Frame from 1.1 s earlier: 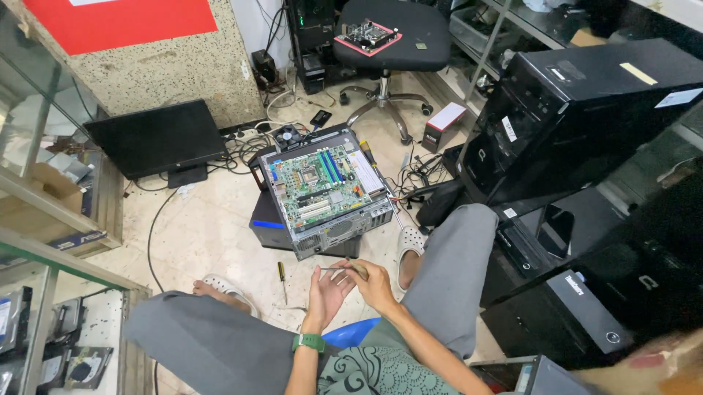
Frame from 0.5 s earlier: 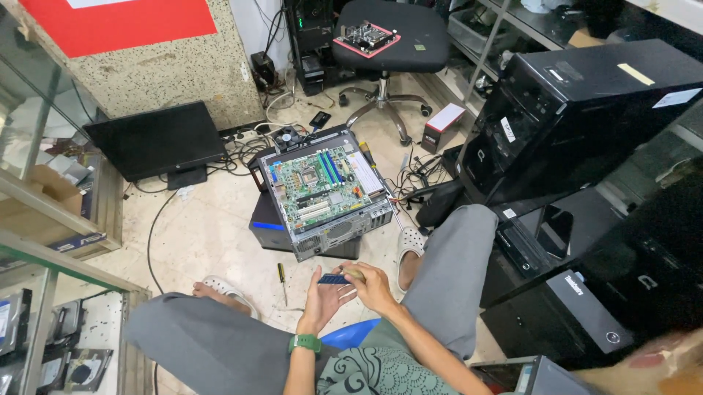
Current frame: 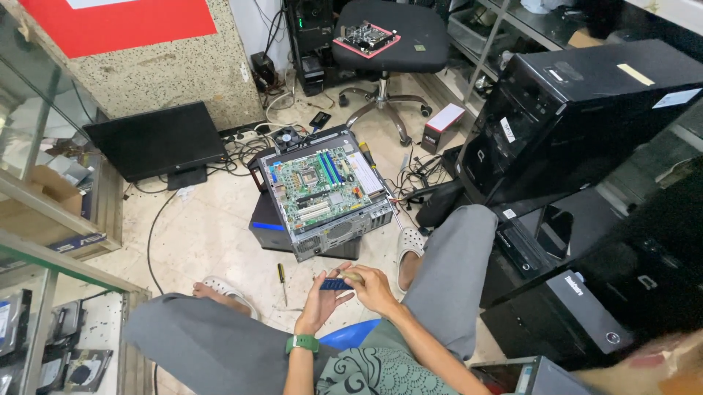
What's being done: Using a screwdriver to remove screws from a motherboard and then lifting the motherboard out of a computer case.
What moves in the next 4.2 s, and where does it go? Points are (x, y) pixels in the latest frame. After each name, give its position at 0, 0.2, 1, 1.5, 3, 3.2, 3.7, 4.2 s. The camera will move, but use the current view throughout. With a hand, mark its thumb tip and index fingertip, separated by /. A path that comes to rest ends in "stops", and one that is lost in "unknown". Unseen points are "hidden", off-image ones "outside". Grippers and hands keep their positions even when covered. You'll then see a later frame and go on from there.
small wooden-handled brush: (353, 275) (354, 275) (349, 277) (348, 279) (369, 264) stops
left hand: (327, 270)/(350, 264) (328, 270)/(351, 263) (318, 267)/(347, 260) (307, 269)/(348, 257) (314, 267)/(342, 254) stops
right hand: (345, 279)/(341, 271) (345, 278)/(342, 270) (345, 285)/(338, 269) (345, 287)/(337, 272) (357, 261)/(354, 255) (355, 263)/(352, 257) stops

